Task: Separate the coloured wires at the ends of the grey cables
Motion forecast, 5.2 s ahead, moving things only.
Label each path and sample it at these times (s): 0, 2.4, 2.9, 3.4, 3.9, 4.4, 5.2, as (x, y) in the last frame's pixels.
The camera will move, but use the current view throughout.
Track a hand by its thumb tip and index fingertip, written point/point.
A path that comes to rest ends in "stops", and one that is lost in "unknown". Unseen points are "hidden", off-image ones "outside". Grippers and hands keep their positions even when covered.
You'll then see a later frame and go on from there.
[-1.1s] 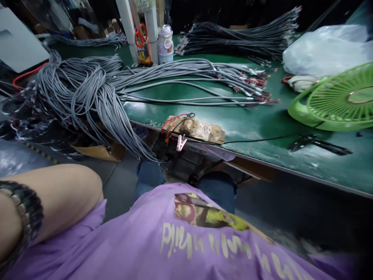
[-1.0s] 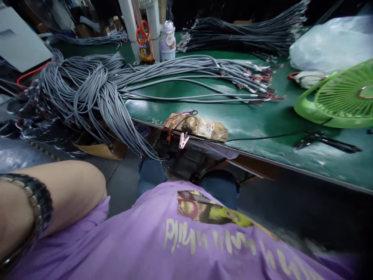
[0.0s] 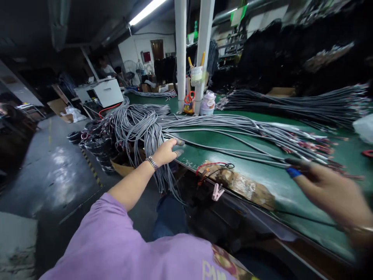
bunch of grey cables: (245, 155) (206, 198) (173, 215) (189, 218) (191, 221) (179, 204) (193, 206)
left hand: (182, 152)/(183, 144) (255, 264)/(261, 273) (180, 231)/(187, 239) (193, 232)/(196, 239) (202, 245)/(203, 235) (188, 205)/(193, 214) (205, 212)/(207, 216)

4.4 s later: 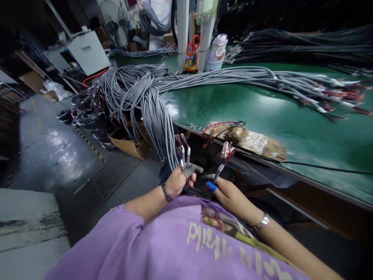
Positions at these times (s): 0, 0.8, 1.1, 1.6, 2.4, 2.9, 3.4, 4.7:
bunch of grey cables: (186, 165) (200, 165) (201, 168) (210, 173) (207, 169) (205, 168) (206, 168) (202, 166)
left hand: (196, 164)/(201, 172) (216, 167)/(215, 172) (217, 172)/(210, 173) (227, 185)/(215, 183) (222, 177)/(211, 179) (219, 171)/(213, 178) (218, 172)/(211, 179) (216, 169)/(209, 175)
right hand: (207, 183)/(202, 184) (199, 191)/(200, 196) (218, 180)/(213, 179) (220, 170)/(220, 174) (216, 168)/(216, 171) (219, 166)/(220, 172) (219, 166)/(221, 174) (233, 165)/(229, 171)

